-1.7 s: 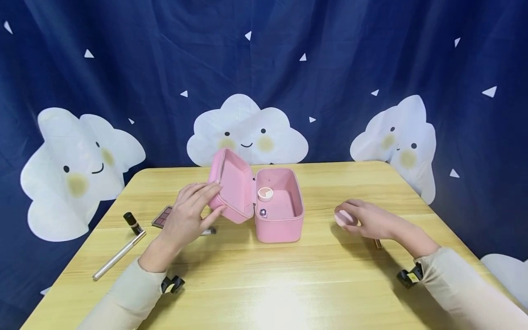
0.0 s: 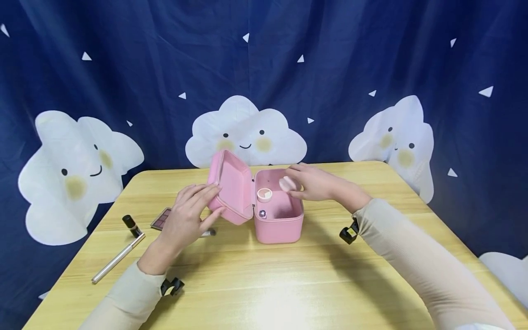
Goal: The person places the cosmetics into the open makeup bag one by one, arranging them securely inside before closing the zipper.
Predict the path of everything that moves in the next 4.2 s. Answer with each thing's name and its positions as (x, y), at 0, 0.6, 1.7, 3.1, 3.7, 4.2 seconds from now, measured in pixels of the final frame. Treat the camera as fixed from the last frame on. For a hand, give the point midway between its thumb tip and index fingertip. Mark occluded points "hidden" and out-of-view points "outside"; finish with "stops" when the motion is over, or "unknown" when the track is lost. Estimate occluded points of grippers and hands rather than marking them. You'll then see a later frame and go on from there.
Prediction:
round pink powder puff: (288, 184) (277, 183) (275, 186) hidden (278, 198) (280, 196)
right hand: (284, 185) (274, 183) (272, 189) (276, 196) (277, 193) (278, 187)

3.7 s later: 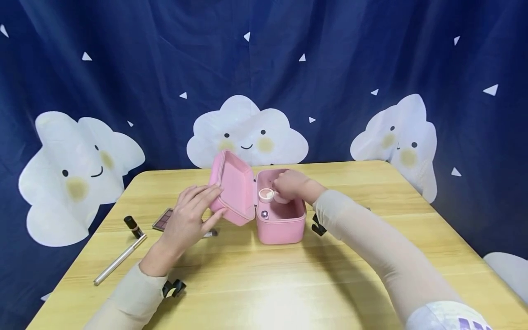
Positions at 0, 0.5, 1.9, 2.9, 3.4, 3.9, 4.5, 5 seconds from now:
slim rose-gold cosmetic pencil: (373, 221) (373, 221) (373, 221) (374, 229) (363, 219) (347, 200) (310, 190) (294, 200)
right hand: (279, 193) (280, 187) (350, 197) (366, 222) (366, 220) (351, 204) (311, 187) (294, 192)

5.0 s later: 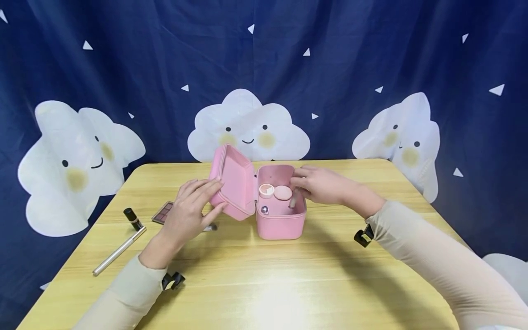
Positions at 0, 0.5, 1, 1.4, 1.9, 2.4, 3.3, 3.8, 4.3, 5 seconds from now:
slim rose-gold cosmetic pencil: (295, 197) (286, 202) (287, 207) (290, 209) (292, 208) stops
left hand: (221, 195) (221, 196) (221, 195) (222, 195) (221, 195) (222, 194) (219, 196) (217, 196) (209, 198) (217, 191)
right hand: (295, 189) (288, 196) (290, 206) (291, 209) (294, 208) (291, 201) (299, 212) (299, 214) stops

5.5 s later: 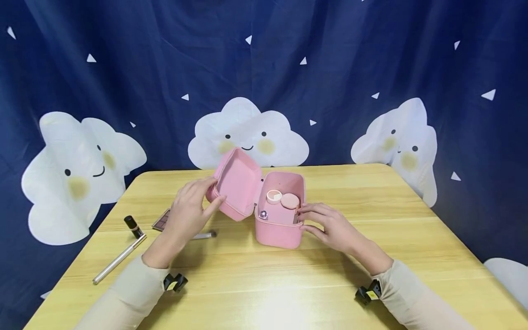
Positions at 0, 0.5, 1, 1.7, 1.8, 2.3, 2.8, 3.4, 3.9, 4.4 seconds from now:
pink makeup bag: (278, 210) (280, 213) (280, 214) (280, 218) (280, 218) (279, 217) (273, 221) (270, 222) (268, 221) (268, 218)
left hand: (219, 190) (263, 222) (275, 240) (261, 236) (262, 235) (247, 231) (233, 221) (250, 227) (262, 241) (252, 232)
right hand: (298, 226) (295, 233) (299, 223) (313, 221) (312, 223) (310, 187) (308, 157) (317, 166) (323, 176) (324, 190)

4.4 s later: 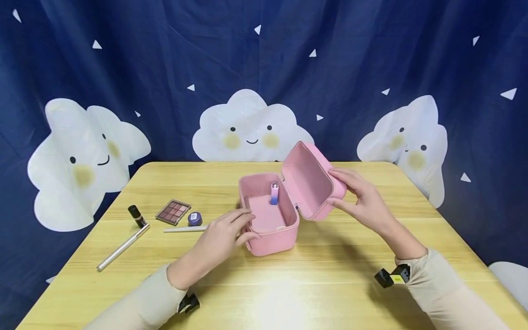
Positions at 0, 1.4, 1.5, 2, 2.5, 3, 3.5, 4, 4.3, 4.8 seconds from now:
pink makeup bag: (271, 214) (272, 203) stops
white-handled makeup brush: (190, 229) (190, 229) (190, 229) (198, 229) (204, 235) (206, 225) (215, 203) (241, 188) (256, 188) (267, 192)
left hand: (255, 228) (205, 218) (200, 223) (191, 233) (196, 240) (200, 229) (213, 208) (236, 191) (252, 186) (261, 190)
right hand: (329, 188) (320, 183) (321, 182) (319, 182) stops

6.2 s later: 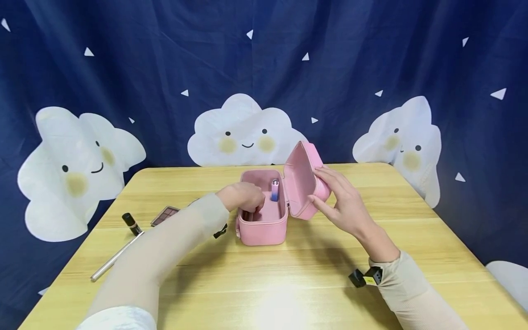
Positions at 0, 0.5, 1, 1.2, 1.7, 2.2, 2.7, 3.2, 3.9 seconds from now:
small purple cosmetic jar: (191, 225) (191, 225) (191, 225) (191, 225) (191, 225) (191, 225) (191, 225) (196, 215) (235, 197)
left hand: (251, 212) (255, 207) (247, 194) (239, 195) (209, 206) (191, 223) (191, 227) (197, 215) (236, 198)

